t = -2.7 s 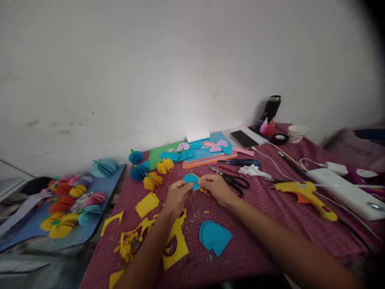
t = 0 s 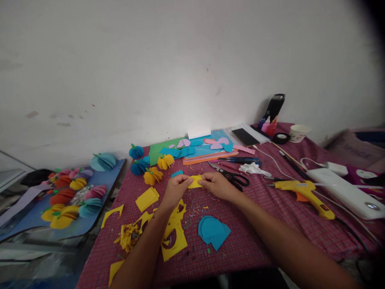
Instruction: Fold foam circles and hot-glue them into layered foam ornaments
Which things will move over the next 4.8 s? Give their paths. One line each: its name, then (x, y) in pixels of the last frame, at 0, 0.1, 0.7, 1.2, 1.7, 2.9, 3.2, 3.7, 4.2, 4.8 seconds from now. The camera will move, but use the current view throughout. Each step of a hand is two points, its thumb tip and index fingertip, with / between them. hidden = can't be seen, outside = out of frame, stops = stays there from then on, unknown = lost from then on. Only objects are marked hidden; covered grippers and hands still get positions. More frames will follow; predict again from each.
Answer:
yellow foam circle: (195, 181) (195, 182) (195, 181) (196, 181) (196, 180) (216, 186) (208, 189) (197, 183) stops
left hand: (193, 179)/(193, 182) (193, 179)/(193, 182) (193, 178)/(192, 182) (193, 179)/(193, 183) (192, 178)/(193, 182) (182, 180)/(185, 175) (198, 185)/(199, 180) (194, 179)/(193, 181) stops
right hand: (199, 182)/(206, 188) (199, 182)/(206, 187) (199, 180)/(204, 188) (200, 179)/(204, 186) (201, 179)/(202, 184) (222, 182)/(222, 186) (214, 183)/(215, 188) (199, 183)/(204, 189) stops

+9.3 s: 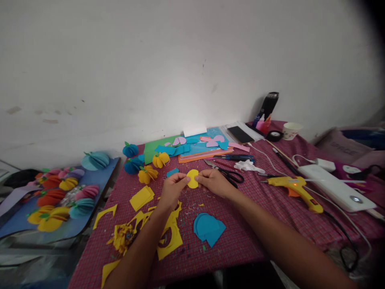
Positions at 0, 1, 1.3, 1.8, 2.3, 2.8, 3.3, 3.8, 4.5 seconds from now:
yellow foam circle: (192, 179) (193, 180) (193, 179) (193, 179) (192, 179) (192, 179) (195, 181) (215, 198) (217, 199)
left hand: (190, 178)/(188, 179) (190, 178)/(189, 179) (191, 178)/(189, 179) (191, 178)/(189, 178) (191, 178)/(189, 179) (190, 178)/(189, 179) (193, 180)/(191, 182) (205, 194)/(207, 193) (210, 199)/(213, 199)
right hand: (195, 178)/(200, 185) (195, 179)/(200, 185) (195, 178)/(200, 185) (194, 178)/(199, 185) (195, 178)/(200, 185) (195, 178)/(199, 184) (198, 179)/(202, 184) (219, 194)/(222, 200) (218, 194)/(221, 197)

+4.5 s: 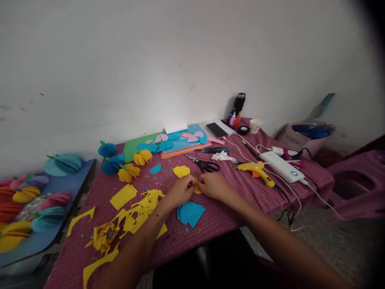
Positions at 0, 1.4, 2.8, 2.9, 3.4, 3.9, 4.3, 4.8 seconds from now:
left hand: (191, 188)/(194, 187) (192, 190)/(196, 187) (194, 189)/(201, 184) (194, 189)/(202, 184) (194, 189)/(202, 184) (194, 188)/(202, 184) (193, 189)/(201, 181) (192, 190)/(199, 176)
right hand: (198, 182)/(201, 185) (203, 190)/(204, 192) (202, 192)/(200, 189) (202, 192)/(200, 189) (202, 192)/(200, 190) (204, 192)/(201, 190) (203, 193)/(201, 191) (202, 186)/(201, 186)

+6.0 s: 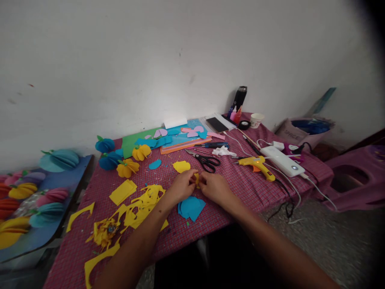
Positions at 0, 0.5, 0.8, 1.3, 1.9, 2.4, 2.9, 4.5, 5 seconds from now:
yellow hot glue gun: (257, 164) (257, 164) (257, 164) (257, 164) (257, 164) (256, 162) (261, 163) (214, 169) (214, 169)
left hand: (192, 185)/(200, 172) (192, 184)/(200, 172) (193, 184)/(200, 173) (195, 184)/(201, 184) (194, 184)/(200, 181) stops
right hand: (200, 181)/(201, 183) (200, 182)/(201, 183) (199, 183)/(200, 185) (201, 183)/(201, 185) (214, 185)/(213, 186) (259, 169)/(262, 171) (255, 175)/(254, 176) (216, 177)/(210, 173) unknown

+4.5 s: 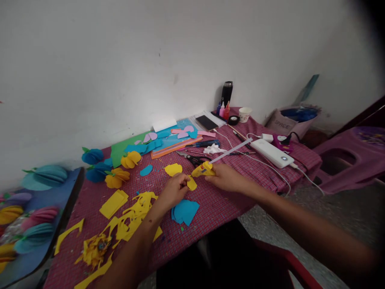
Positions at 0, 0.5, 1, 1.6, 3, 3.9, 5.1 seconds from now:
yellow hot glue gun: (204, 169) (204, 170) (205, 170) (207, 172) (210, 177) (241, 162) (254, 155)

